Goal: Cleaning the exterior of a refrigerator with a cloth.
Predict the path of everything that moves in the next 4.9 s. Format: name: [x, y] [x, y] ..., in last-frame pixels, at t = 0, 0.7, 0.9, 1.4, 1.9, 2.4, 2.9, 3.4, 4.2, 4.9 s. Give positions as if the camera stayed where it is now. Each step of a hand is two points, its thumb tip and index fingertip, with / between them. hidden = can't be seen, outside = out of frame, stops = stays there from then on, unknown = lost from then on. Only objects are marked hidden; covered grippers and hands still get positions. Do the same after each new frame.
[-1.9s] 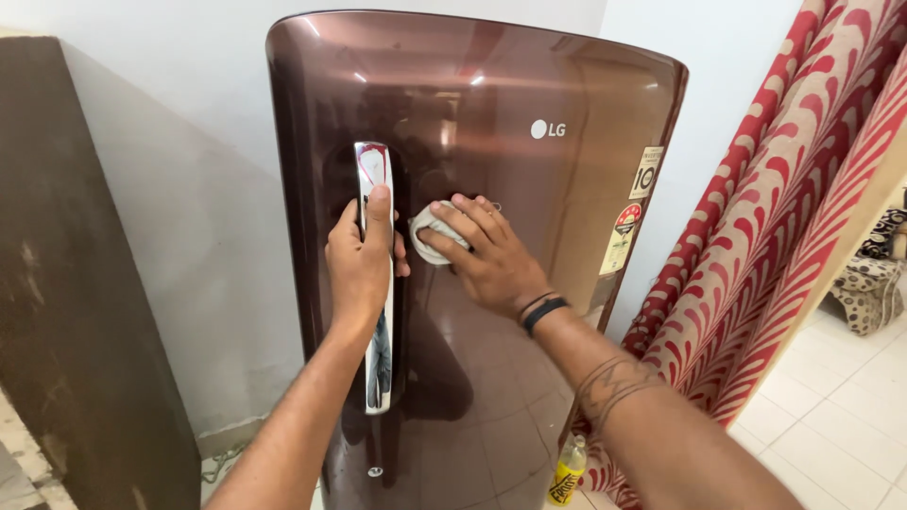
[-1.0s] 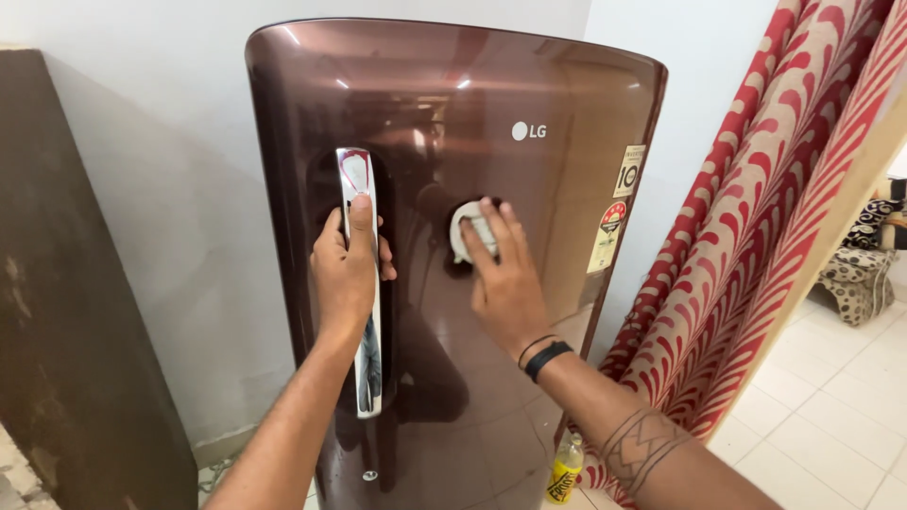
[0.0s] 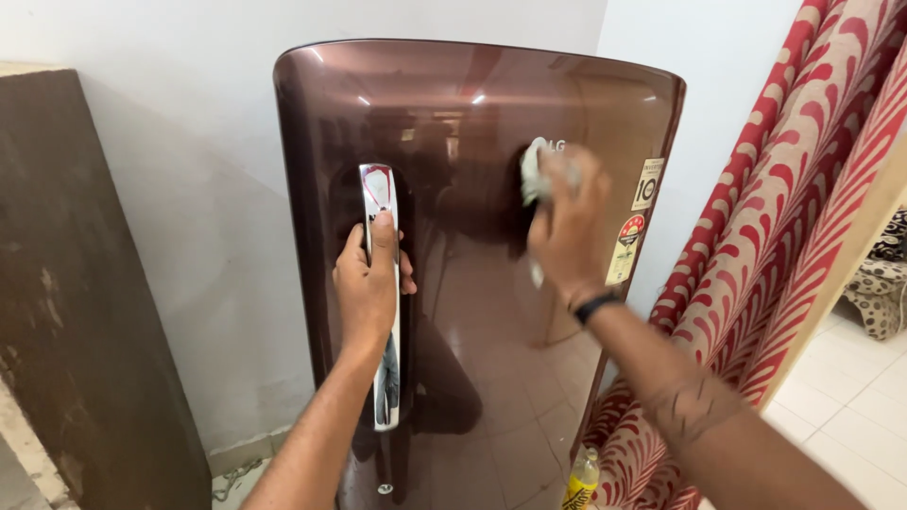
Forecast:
off-white cleaning cloth: [546, 176] [495, 46] [577, 54] [429, 39] [557, 51] [402, 34] [548, 51] [587, 61] [437, 47] [432, 115]
right hand: [550, 208]/[543, 153] [476, 24]/[484, 12] [554, 24]/[562, 32] [394, 24]/[403, 30] [538, 22]/[548, 46] [358, 14]/[371, 19] [531, 23]/[535, 49] [574, 35]/[578, 64] [400, 25]/[419, 32] [420, 141]/[412, 97]

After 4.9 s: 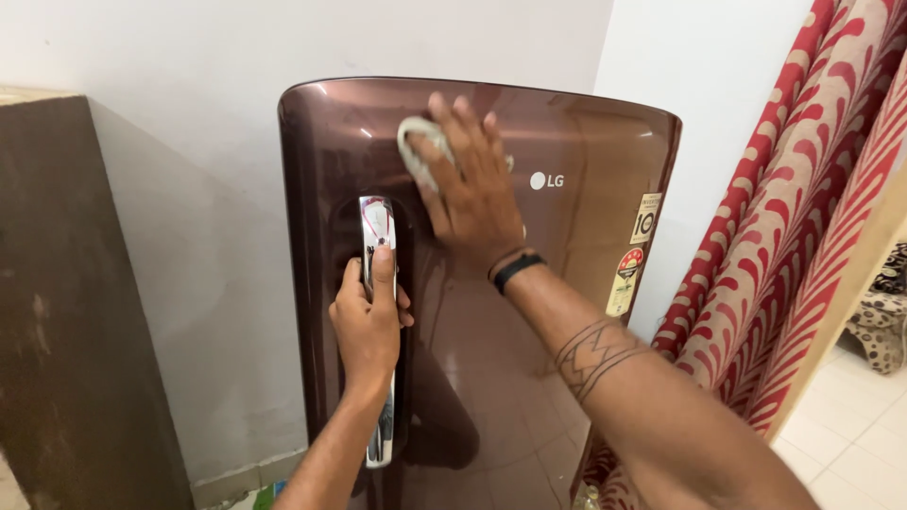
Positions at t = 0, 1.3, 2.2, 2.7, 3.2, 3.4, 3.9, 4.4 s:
off-white cleaning cloth: [432, 150] [354, 204] [360, 239] [365, 310] [381, 339] [376, 359] [385, 363] [388, 372]
left hand: [385, 250]/[396, 284] [351, 264]/[390, 281] [316, 294]/[393, 295] [303, 306]/[373, 294] [385, 331]/[394, 314] [380, 353]/[390, 309] [363, 349]/[383, 316] [357, 345]/[369, 330]
right hand: [421, 174]/[413, 133] [351, 213]/[341, 173] [354, 248]/[337, 205] [361, 348]/[338, 318] [384, 365]/[390, 312] [385, 375]/[372, 301] [389, 244]/[385, 261] [405, 237]/[362, 285]

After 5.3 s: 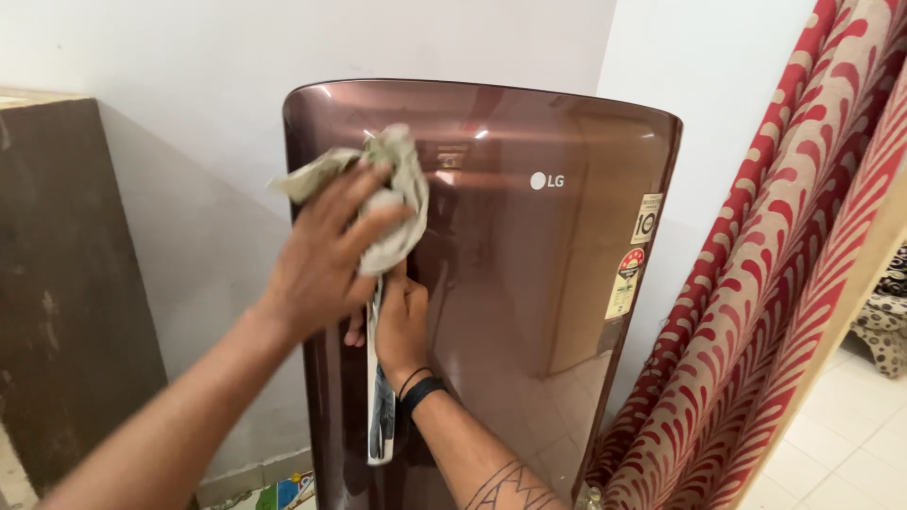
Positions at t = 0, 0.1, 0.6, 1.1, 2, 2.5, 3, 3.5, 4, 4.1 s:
off-white cleaning cloth: [371, 191] [385, 160] [346, 154] [301, 47] [330, 160] [329, 56] [317, 222] [328, 240] [322, 298] [331, 304]
left hand: [370, 246]/[394, 200] [371, 205]/[398, 156] [367, 203]/[352, 151] [308, 60]/[289, 43] [373, 184]/[366, 136] [340, 63]/[334, 23] [331, 238]/[306, 192] [344, 263]/[339, 212] [352, 318]/[353, 273] [353, 317]/[349, 269]
right hand: [399, 256]/[356, 292] [400, 252]/[356, 298] [398, 253]/[356, 294] [395, 254]/[352, 296] [399, 253]/[356, 291] [398, 252]/[354, 292] [399, 254]/[357, 292] [395, 257]/[355, 295] [357, 269]/[365, 281] [359, 273]/[368, 290]

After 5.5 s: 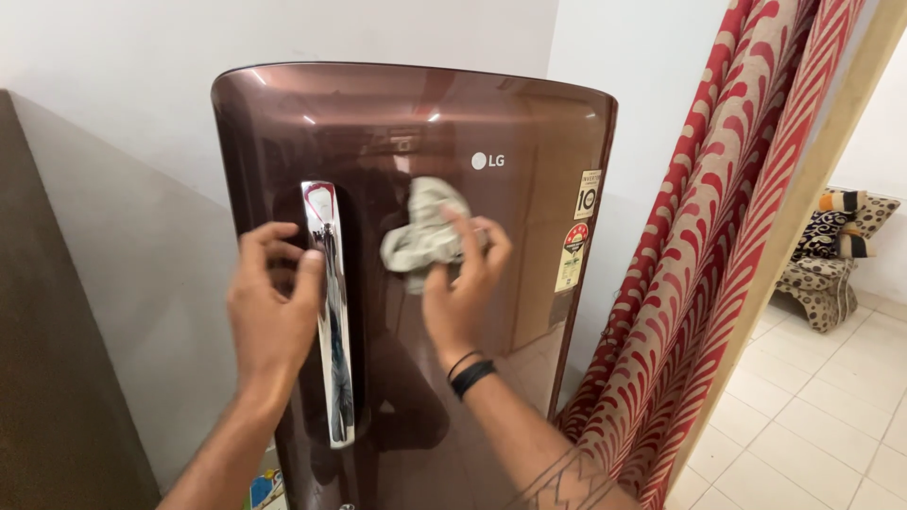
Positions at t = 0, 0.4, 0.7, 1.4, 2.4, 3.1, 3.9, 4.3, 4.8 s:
off-white cleaning cloth: [429, 234] [390, 262] [464, 146] [512, 161] [552, 194] [593, 102] [408, 176] [357, 282] [351, 283]
left hand: [310, 255]/[293, 234] [332, 268]/[343, 288] [335, 272]/[349, 312] [335, 279]/[349, 315] [331, 284]/[345, 320] [329, 284]/[345, 319] [331, 288]/[346, 322] [295, 286]/[344, 299] [293, 292]/[303, 283]
right hand: [444, 265]/[443, 217] [373, 305]/[352, 253] [462, 180]/[456, 129] [509, 196]/[499, 144] [550, 223]/[557, 180] [587, 102]/[587, 105] [415, 215]/[390, 150] [364, 321]/[349, 267] [338, 305]/[347, 242]

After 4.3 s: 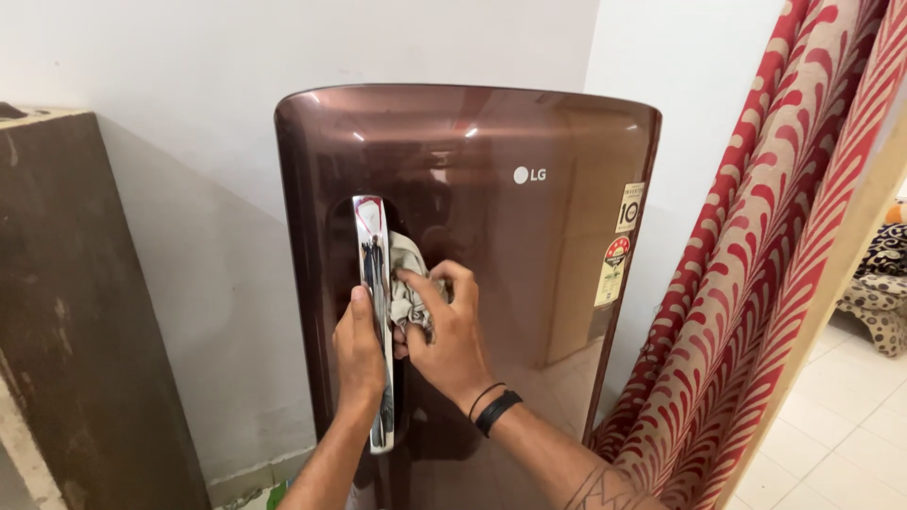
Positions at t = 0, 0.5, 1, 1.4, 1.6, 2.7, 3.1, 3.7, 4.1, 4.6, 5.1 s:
off-white cleaning cloth: [411, 288] [407, 288] [375, 280] [367, 266] [361, 263] [359, 238] [411, 204] [338, 132] [377, 135] [342, 172] [322, 240]
left hand: [354, 289]/[396, 304] [352, 294]/[358, 287] [350, 295]/[353, 285] [349, 295]/[341, 271] [347, 298]/[343, 266] [370, 254]/[355, 227] [429, 215]/[432, 194] [351, 166]/[376, 147] [381, 170]/[399, 145] [345, 201]/[340, 166] [331, 270]/[319, 235]
right hand: [415, 326]/[405, 273] [395, 309]/[404, 249] [345, 280]/[377, 278] [352, 281]/[374, 273] [354, 281]/[368, 270] [347, 295]/[376, 286] [349, 303]/[369, 295] [355, 301]/[372, 302] [357, 299]/[375, 301] [360, 304]/[374, 303] [363, 296]/[381, 296]

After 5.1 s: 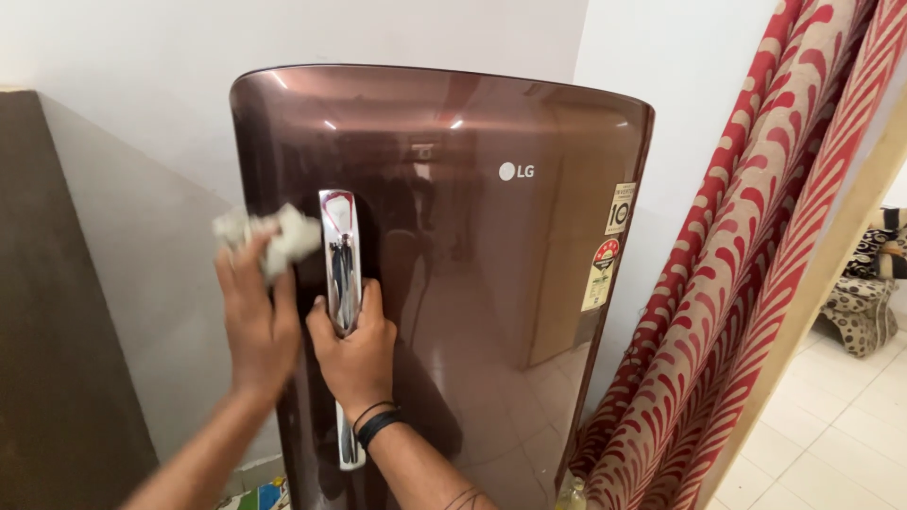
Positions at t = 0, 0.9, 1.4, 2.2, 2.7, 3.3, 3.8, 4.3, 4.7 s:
off-white cleaning cloth: [272, 238] [272, 311] [299, 296] [491, 218] [404, 287] [548, 165] [373, 264] [305, 248] [302, 268]
left hand: [284, 270]/[268, 233] [277, 332]/[275, 299] [282, 287]/[297, 289] [336, 254]/[328, 239] [330, 282]/[360, 313] [329, 280]/[355, 316] [324, 285]/[347, 309] [306, 303]/[352, 295] [306, 320]/[319, 274]
right hand: [319, 299]/[339, 298] [314, 308]/[337, 306] [338, 353]/[371, 305] [509, 231]/[513, 199] [426, 322]/[410, 285] [550, 183]/[564, 150] [375, 286]/[372, 254] [351, 272]/[298, 237] [345, 303]/[303, 269]

